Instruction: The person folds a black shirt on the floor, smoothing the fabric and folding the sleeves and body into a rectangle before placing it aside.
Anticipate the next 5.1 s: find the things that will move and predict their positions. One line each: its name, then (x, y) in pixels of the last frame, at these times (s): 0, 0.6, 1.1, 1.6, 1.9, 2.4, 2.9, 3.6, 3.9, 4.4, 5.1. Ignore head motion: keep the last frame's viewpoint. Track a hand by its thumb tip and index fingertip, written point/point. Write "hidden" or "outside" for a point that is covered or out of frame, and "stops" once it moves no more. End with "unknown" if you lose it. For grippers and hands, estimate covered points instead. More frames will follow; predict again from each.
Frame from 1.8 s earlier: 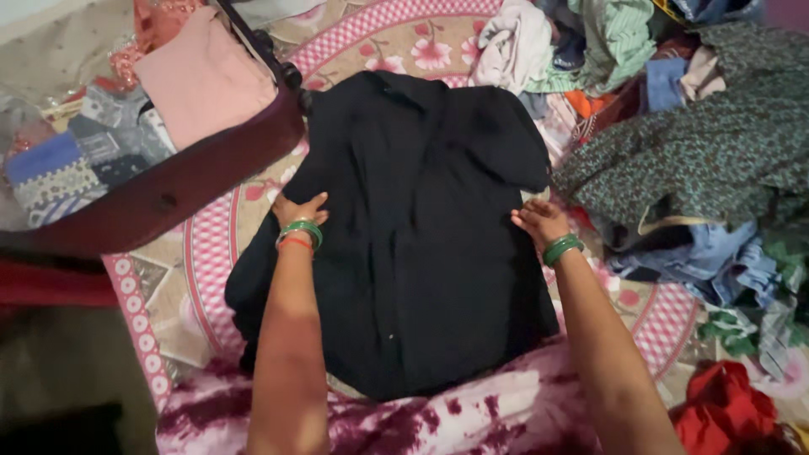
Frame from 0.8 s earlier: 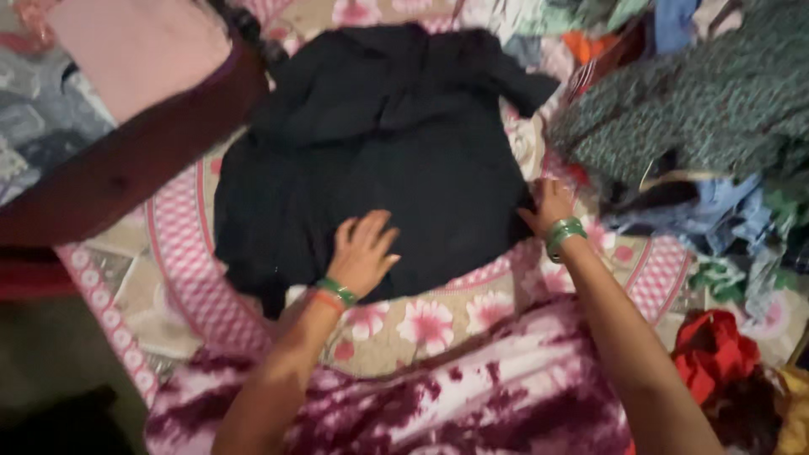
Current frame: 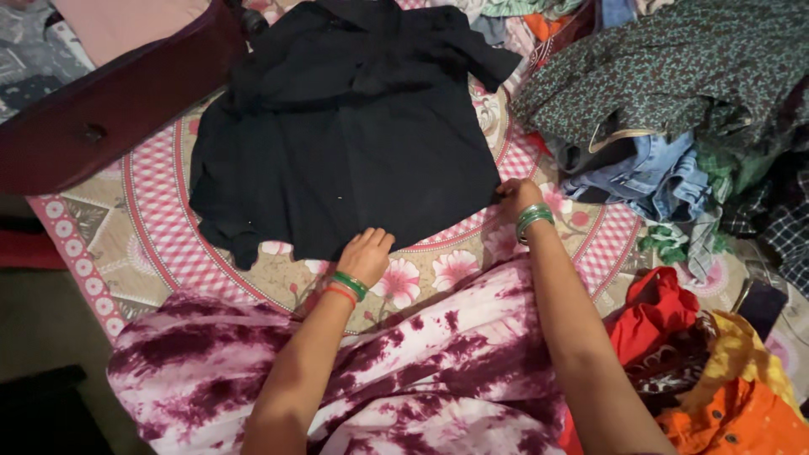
black button-up shirt: (354, 133) (358, 133) (356, 135) (355, 131) (352, 133) (367, 136) (365, 142) (362, 134) (356, 142) (352, 145) (388, 139)
left hand: (384, 251)/(389, 242) (382, 243)/(381, 241) (379, 252)/(379, 249) (384, 250)/(384, 248) (381, 253)/(381, 250) (394, 273)/(399, 270) (329, 217)/(325, 214) (262, 196)/(273, 202) (168, 195)/(147, 202) (176, 200)/(196, 198) (288, 241)/(289, 237)
right hand: (503, 201)/(501, 192) (397, 251)/(398, 242) (421, 225)/(419, 208) (510, 190)/(513, 179) (505, 185)/(511, 180) (523, 216)/(522, 209) (422, 227)/(427, 205) (379, 276)/(374, 264) (378, 281)/(372, 269) (368, 271)/(378, 268) (366, 214)/(372, 217)

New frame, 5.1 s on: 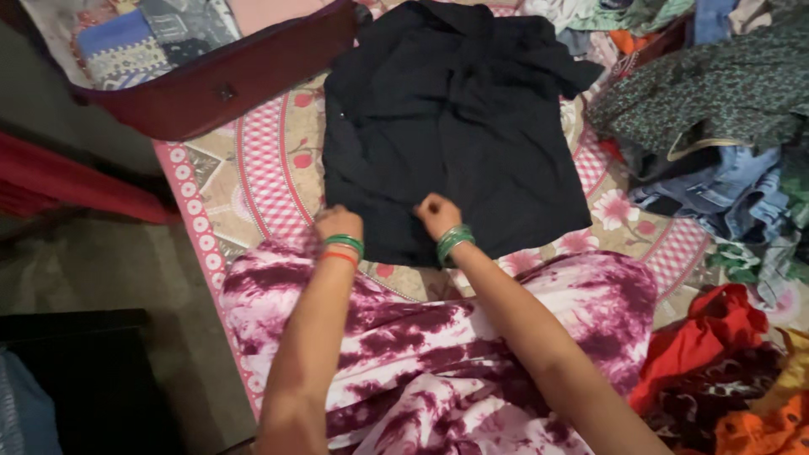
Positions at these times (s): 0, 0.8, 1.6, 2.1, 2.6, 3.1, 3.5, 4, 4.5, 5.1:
black button-up shirt: (453, 136) (443, 132) (455, 143) (446, 155) (437, 167) (433, 170) (441, 164) (476, 168) (492, 202) (483, 193)
left hand: (347, 223)/(347, 220) (320, 225)/(321, 227) (324, 228)/(321, 223) (339, 236)/(331, 231) (349, 219)/(335, 221) (467, 291)/(466, 285) (460, 287)/(459, 285) (496, 298)/(493, 292) (506, 355)/(509, 353) (438, 304)/(436, 296)
right hand: (423, 205)/(428, 209) (450, 244)/(465, 239) (451, 267)/(449, 249) (449, 293)/(461, 285) (516, 229)/(518, 225) (553, 236)/(577, 203) (565, 222)/(582, 198) (663, 219)/(666, 214) (653, 276)/(661, 265) (438, 214)/(438, 199)

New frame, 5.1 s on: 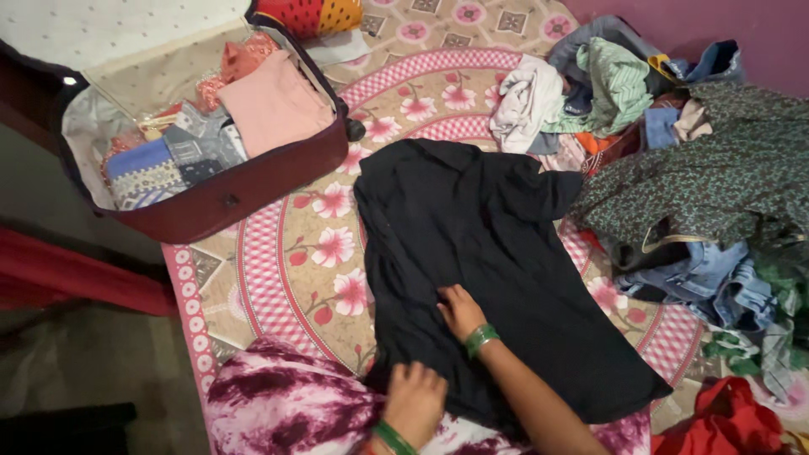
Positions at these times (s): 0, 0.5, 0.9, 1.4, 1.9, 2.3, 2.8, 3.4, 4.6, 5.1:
black button-up shirt: (480, 284) (483, 290) (492, 294) (482, 297) (479, 295) (486, 292) (465, 304) (475, 297) (536, 334) (529, 326)
left hand: (440, 401)/(438, 391) (390, 423)/(397, 419) (388, 297)/(388, 298) (380, 285)/(364, 290) (365, 239)/(369, 237) (385, 195)/(377, 176) (350, 268)/(327, 263) (416, 401)/(429, 355) (434, 316)/(426, 280) (342, 328)/(345, 321)
right hand: (439, 304)/(439, 288) (447, 305)/(449, 284) (432, 275)/(431, 271) (363, 216)/(361, 207) (455, 229)/(469, 205) (446, 252)/(458, 225) (491, 257)/(504, 230) (619, 335)/(651, 317) (537, 307)/(542, 283) (401, 275)/(415, 252)

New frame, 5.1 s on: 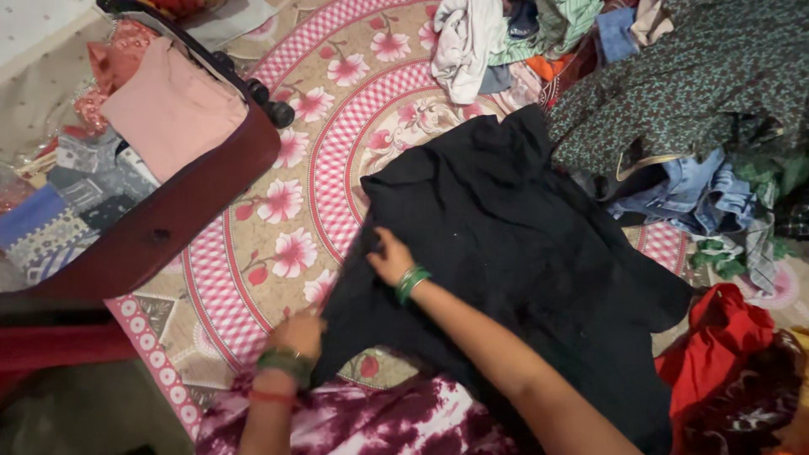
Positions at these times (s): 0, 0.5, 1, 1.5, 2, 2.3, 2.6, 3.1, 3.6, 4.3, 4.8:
black button-up shirt: (512, 278) (496, 284) (499, 270) (496, 264) (497, 257) (491, 260) (492, 250) (492, 256) (494, 253) (486, 251) (484, 262)
left hand: (321, 330)/(323, 320) (352, 241)/(350, 235) (366, 205)/(352, 187) (395, 184)/(399, 176) (399, 184)/(400, 178) (412, 186)/(412, 180) (382, 141)/(386, 140) (356, 186)/(367, 174) (401, 232)/(402, 229) (388, 205)/(379, 196) (388, 201)/(376, 202)
right hand: (372, 255)/(381, 227) (423, 248)/(426, 224) (423, 257)/(431, 224) (420, 259)/(428, 224) (453, 242)/(452, 223) (452, 226)/(457, 221) (447, 229)/(460, 217) (450, 246)/(434, 219) (425, 254)/(422, 242) (509, 299)/(520, 293) (517, 305)/(536, 296)

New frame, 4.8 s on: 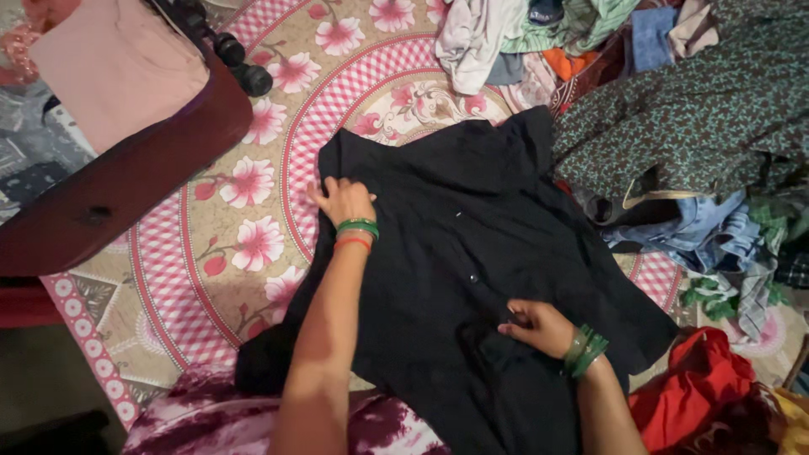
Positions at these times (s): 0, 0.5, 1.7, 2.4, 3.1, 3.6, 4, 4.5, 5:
black button-up shirt: (470, 278) (479, 296) (478, 290) (476, 293) (494, 293) (503, 312) (496, 327) (375, 398) (302, 336)
left hand: (373, 195)/(359, 194) (377, 201)/(358, 191) (360, 197)/(341, 185) (359, 202)/(341, 191) (379, 189)/(356, 176) (368, 189)/(330, 165) (229, 202)/(222, 185) outside outside
right hand: (500, 331)/(521, 325) (525, 375)/(526, 370) outside (639, 452)/(640, 450) (639, 445)/(636, 434) (742, 401)/(725, 384) outside outside outside

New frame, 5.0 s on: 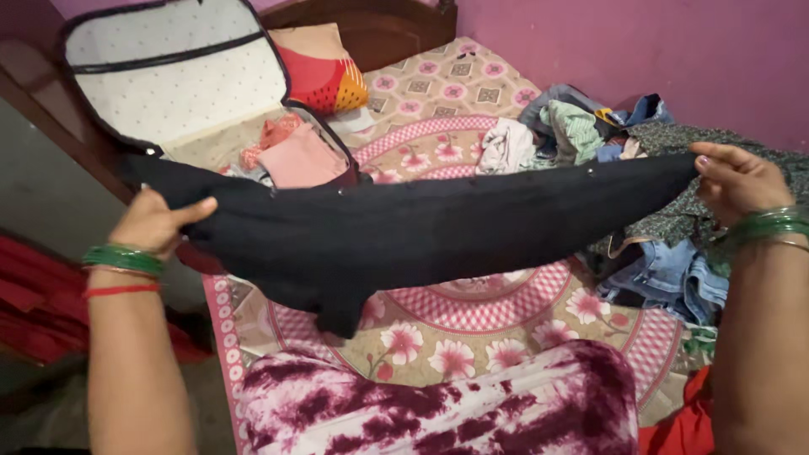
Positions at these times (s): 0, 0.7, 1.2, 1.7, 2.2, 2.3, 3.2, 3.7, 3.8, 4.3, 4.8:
black button-up shirt: (411, 231) (407, 163) (417, 257) (420, 263) (425, 261) (426, 262) (426, 263) (423, 270) stops
left hand: (212, 206)/(213, 188) (287, 160)/(281, 139) (312, 304)/(300, 280) (306, 327)/(282, 297) (366, 280)/(368, 275) (415, 302)/(412, 299) (416, 323)/(423, 314) (425, 303)/(427, 280) (424, 303)/(420, 272) (394, 301)/(380, 264) (393, 301)/(382, 265)
right hand: (700, 162)/(701, 154) (652, 178)/(655, 163) (572, 278)/(576, 264) (580, 293)/(579, 282) (512, 292)/(511, 289) (486, 305)/(481, 294) (484, 317)/(478, 307) (427, 296)/(431, 281) (428, 292)/(438, 272) (533, 272)/(553, 255) (455, 257)/(466, 237)

